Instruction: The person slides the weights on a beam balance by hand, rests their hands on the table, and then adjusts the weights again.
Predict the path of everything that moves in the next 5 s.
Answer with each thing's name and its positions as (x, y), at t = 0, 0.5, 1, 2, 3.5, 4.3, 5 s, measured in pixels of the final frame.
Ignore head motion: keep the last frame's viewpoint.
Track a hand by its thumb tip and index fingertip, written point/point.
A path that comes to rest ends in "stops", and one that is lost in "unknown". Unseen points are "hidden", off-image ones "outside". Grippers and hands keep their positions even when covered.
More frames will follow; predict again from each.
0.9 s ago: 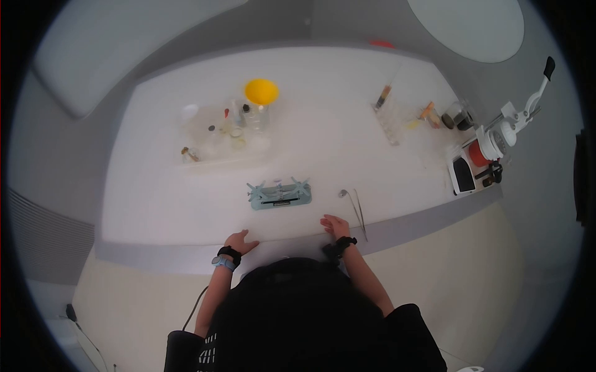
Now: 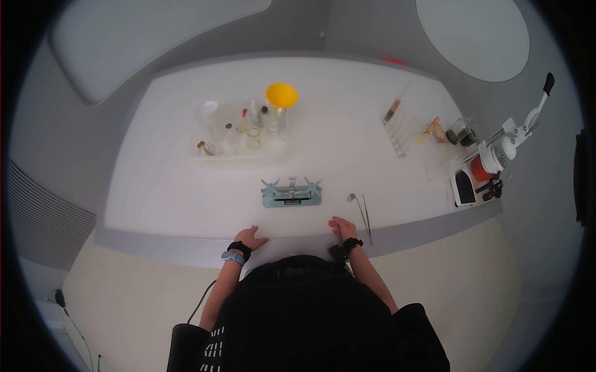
left hand: (267, 240)/(255, 227) (267, 240)/(256, 228) (267, 240)/(255, 228) (267, 239)/(256, 227) (285, 223)/(271, 200) stops
right hand: (337, 218)/(333, 218) (338, 218)/(333, 218) (337, 218)/(333, 218) (337, 218)/(333, 218) (296, 197)/(292, 204) unknown

